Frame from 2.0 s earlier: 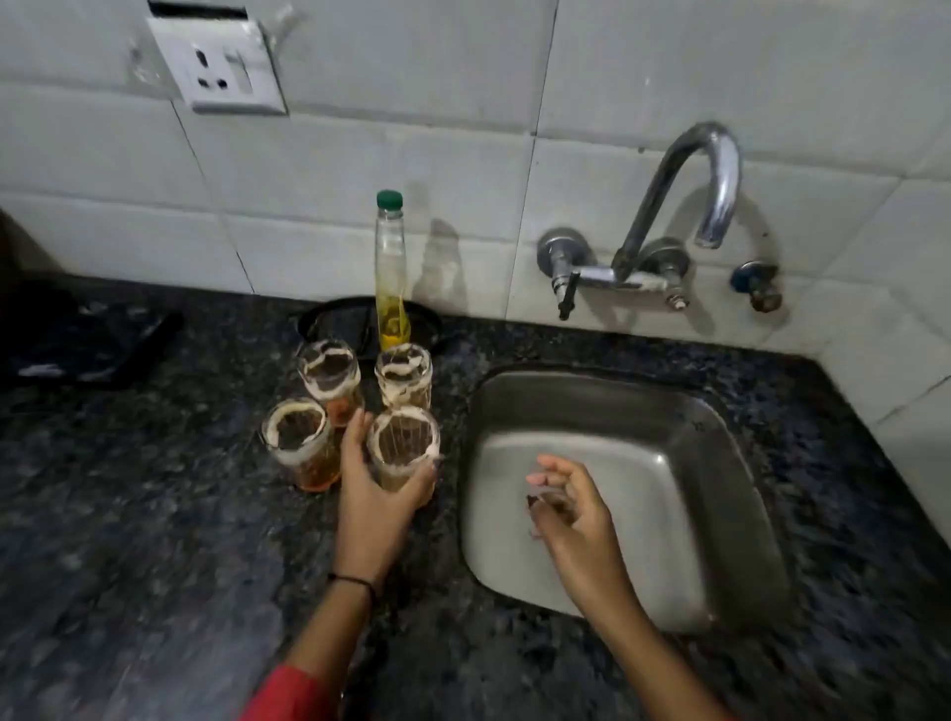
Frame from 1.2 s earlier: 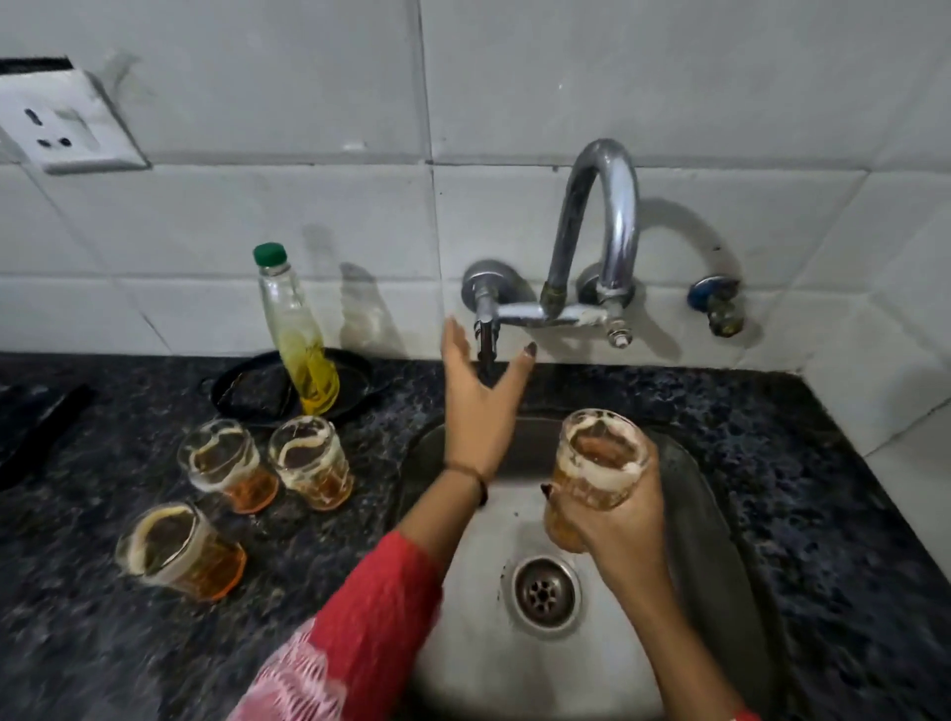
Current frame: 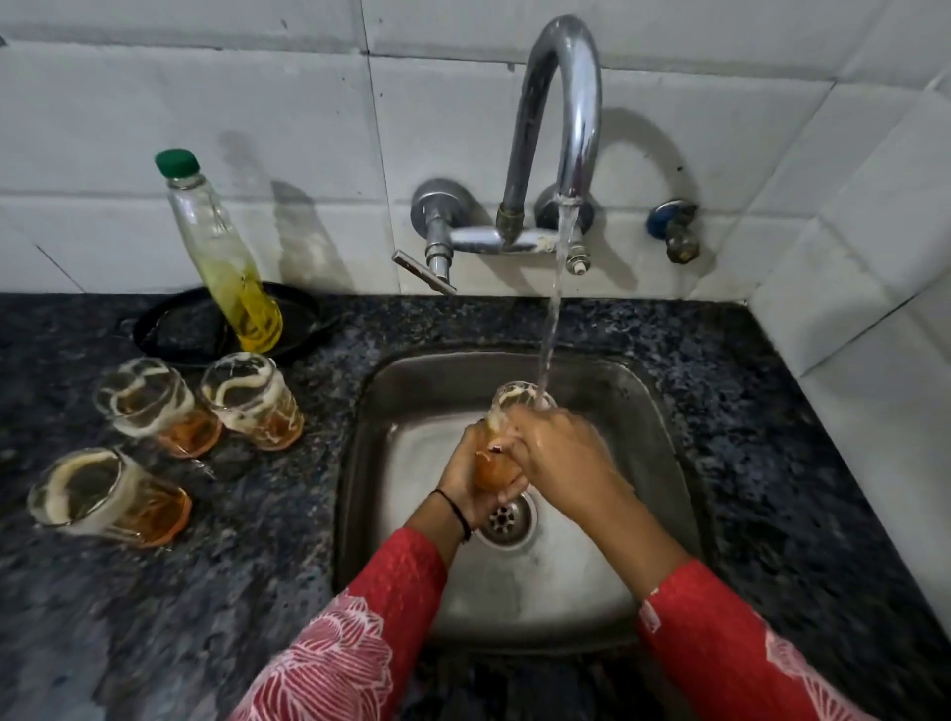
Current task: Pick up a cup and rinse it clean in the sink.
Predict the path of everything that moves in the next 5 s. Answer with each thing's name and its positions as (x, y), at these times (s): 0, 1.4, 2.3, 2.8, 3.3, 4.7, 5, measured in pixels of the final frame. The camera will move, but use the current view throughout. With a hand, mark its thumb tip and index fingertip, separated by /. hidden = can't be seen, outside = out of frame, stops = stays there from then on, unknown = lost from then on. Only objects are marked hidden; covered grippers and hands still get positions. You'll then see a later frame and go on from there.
clear ribbed drinking glass: (508, 434) (508, 441) (513, 432) (515, 427) (506, 427) (495, 431) (487, 410)
left hand: (497, 417)/(523, 428) (486, 413)/(516, 431) (485, 395)/(509, 416) (493, 396)/(519, 423) (487, 395)/(514, 419) (468, 393)/(470, 426) (472, 375)/(477, 396)
right hand: (504, 428)/(507, 422) (482, 456)/(490, 457) (480, 427)/(466, 429) (487, 420)/(478, 428) (493, 449)/(484, 448) (480, 437)/(469, 436) (479, 437)/(458, 408)

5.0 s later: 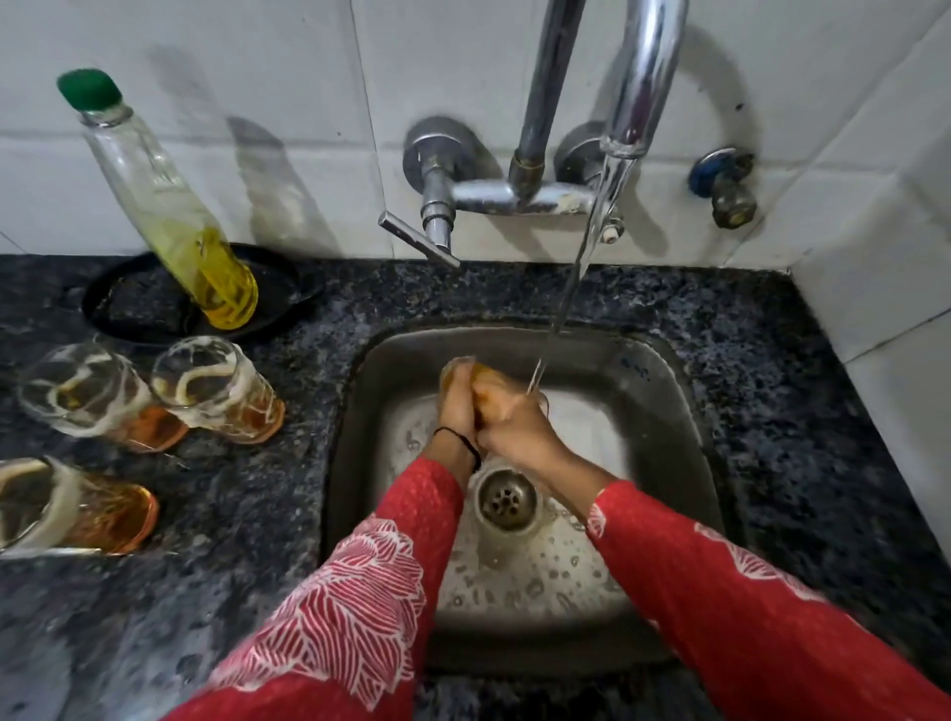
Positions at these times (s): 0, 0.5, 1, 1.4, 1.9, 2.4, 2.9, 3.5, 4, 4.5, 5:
clear ribbed drinking glass: (493, 395) (504, 410) (507, 414) (517, 410) (538, 399) (520, 411) (511, 432) (515, 415) (521, 403) (510, 416) (511, 419)
left hand: (477, 356)/(481, 376) (472, 364)/(499, 385) (477, 366)/(491, 393) (530, 383)/(494, 364) (527, 403)/(527, 376) (544, 410)/(546, 388) (530, 408)/(554, 400) (552, 417)/(532, 388) (560, 424)/(520, 365) (545, 409)/(544, 375) (542, 411)/(551, 388)
right hand: (484, 428)/(460, 394) (478, 428)/(457, 427) (476, 454)/(464, 441) (521, 456)/(520, 433) (571, 352)/(541, 354) (529, 343)/(528, 359) (516, 350)/(523, 374) (511, 349)/(516, 378) (527, 356)/(525, 379) (528, 338)/(527, 370) (528, 342)/(528, 362)

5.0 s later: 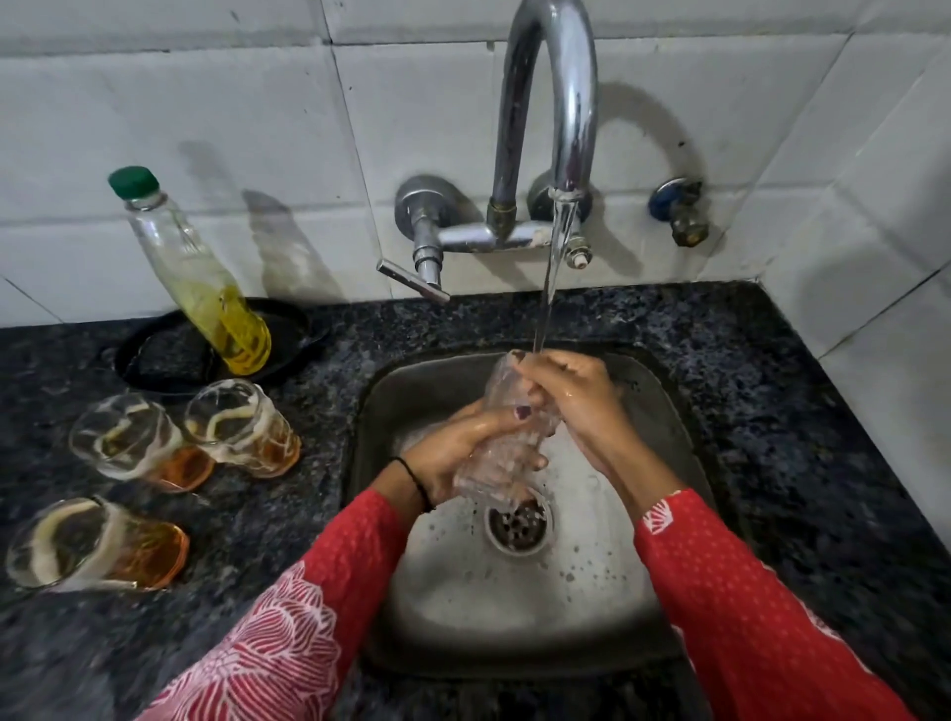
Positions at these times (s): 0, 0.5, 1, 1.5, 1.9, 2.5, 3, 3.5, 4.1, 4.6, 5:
clear ribbed drinking glass: (507, 431) (511, 427) (524, 415) (514, 408) (528, 393) (531, 431) (509, 415) (522, 353) (498, 507) (348, 494) outside
metal tap lever handle: (413, 281) (413, 281) (413, 281) (413, 281) (413, 281) (413, 281) (413, 281) (422, 257) (430, 276) stops
left hand: (533, 421)/(542, 401) (544, 449)/(516, 381) (539, 462)/(516, 368) (547, 440)/(522, 376) (549, 442)/(522, 375) (527, 397)/(534, 384) (525, 488)/(517, 431) (422, 255)/(420, 261) (519, 534)/(506, 478) (368, 560)/(325, 482) outside
right hand: (515, 360)/(516, 378) (507, 379)/(509, 408) (513, 371)/(514, 406) (509, 361)/(512, 394) (538, 415)/(524, 422) (558, 438)/(530, 424) (488, 375)/(503, 352) (497, 329)/(535, 285) (513, 440)/(489, 477) (426, 471)/(415, 425) outside

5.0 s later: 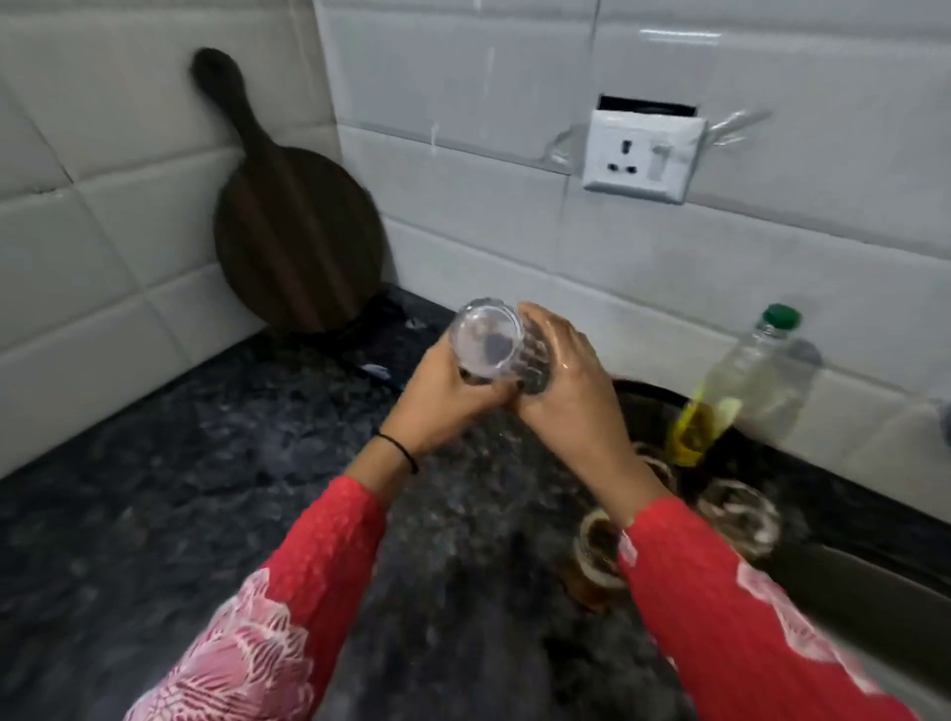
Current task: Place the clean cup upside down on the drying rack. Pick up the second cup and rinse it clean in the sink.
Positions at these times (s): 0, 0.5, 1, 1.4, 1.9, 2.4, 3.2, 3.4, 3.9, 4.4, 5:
clear ribbed drinking glass: (502, 345) (417, 287) (420, 295) (416, 302) (416, 302) (416, 302) (416, 302) (416, 302) hidden hidden hidden
clear ribbed drinking glass: (599, 557) (599, 557) (599, 557) (599, 557) (599, 557) (655, 594) outside outside outside outside outside
left hand: (524, 380)/(509, 338) (402, 301)/(403, 275) (398, 310)/(401, 290) (390, 265)/(398, 244) (575, 503)/(577, 450) (654, 574)/(658, 555) outside outside outside outside outside
right hand: (513, 385)/(523, 312) (395, 307)/(417, 287) (402, 318)/(422, 300) (425, 255)/(425, 247) (674, 521)/(705, 490) (626, 618)/(680, 570) outside outside outside outside outside

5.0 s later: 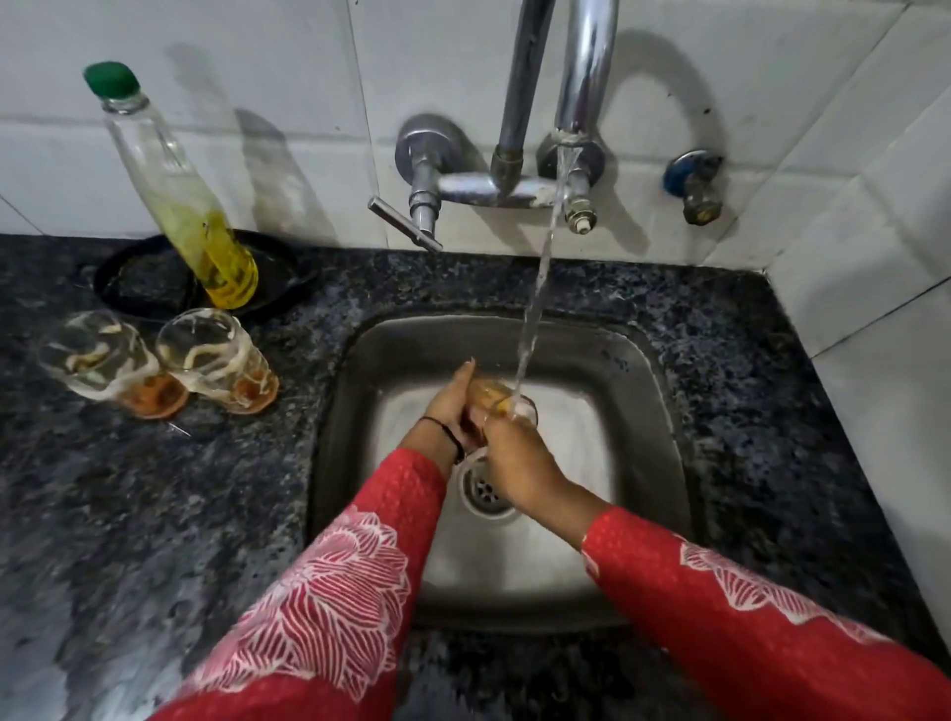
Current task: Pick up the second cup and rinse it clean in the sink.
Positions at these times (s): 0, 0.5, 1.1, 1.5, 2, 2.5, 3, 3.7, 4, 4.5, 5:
clear ribbed drinking glass: (499, 409) (500, 415) (483, 378) (500, 386) (485, 385) (489, 385) (484, 385) (492, 398) (480, 382) (502, 391) (494, 389)
left hand: (471, 355)/(503, 390) (469, 377)/(511, 405) (458, 331)/(502, 367) (471, 345)/(517, 374) (479, 341)/(504, 375) (477, 342)/(510, 373) (460, 348)/(506, 374) (474, 349)/(491, 378) (459, 351)/(499, 373) (516, 367)/(491, 351) (500, 394)/(521, 382)
right hand: (470, 433)/(458, 429) (490, 437)/(461, 423) (505, 405)/(484, 391) (489, 397)/(480, 390) (473, 396)/(454, 389) (504, 411)/(487, 398) (499, 403)/(487, 389) (473, 418)/(460, 410) (470, 404)/(443, 388) (545, 388)/(520, 399) (506, 338)/(501, 358)

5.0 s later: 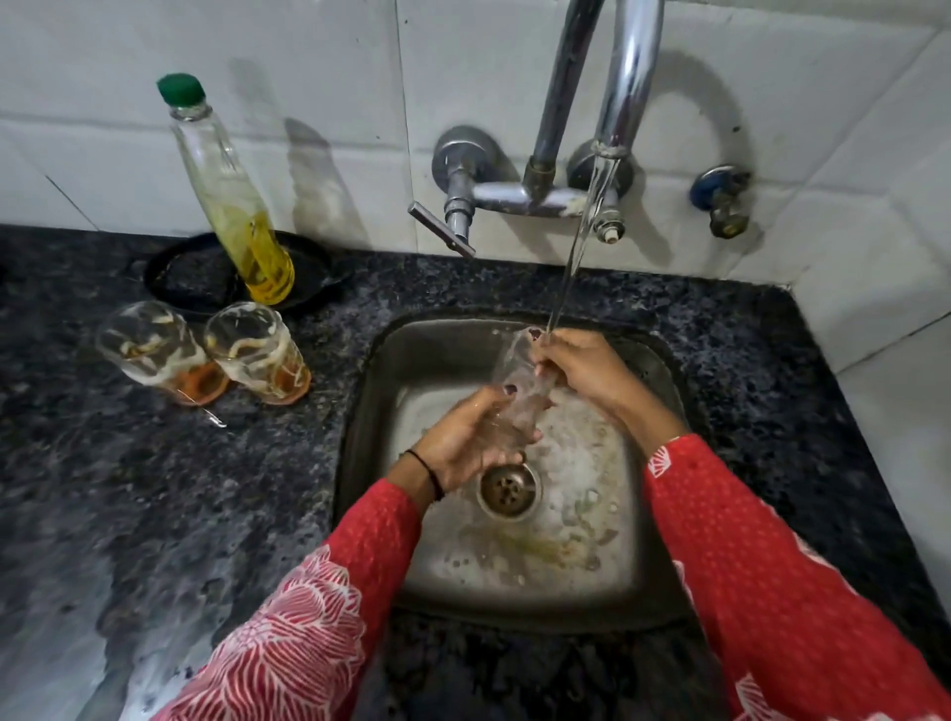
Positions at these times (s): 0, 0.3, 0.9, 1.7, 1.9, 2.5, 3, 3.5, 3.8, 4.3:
clear ribbed drinking glass: (520, 389) (521, 392) (527, 377) (527, 367) (527, 381) (520, 372) (529, 362) (529, 391) (533, 370) (550, 345)
left hand: (525, 394)/(544, 385) (537, 400)/(546, 390) (560, 405)/(532, 371) (559, 395)/(528, 348) (562, 366)/(564, 367) (537, 406)/(511, 337) (553, 391)/(530, 334) (556, 411)/(550, 385) (553, 409)/(529, 350) (543, 386)/(515, 331)
right hand: (532, 342)/(526, 361) (541, 345)/(529, 349) (538, 355)/(529, 357) (531, 341)/(542, 355) (540, 327)/(540, 330) (527, 347)/(523, 362) (534, 321)/(530, 346) (537, 317)/(532, 355) (516, 356)/(519, 337) (529, 353)/(582, 299)

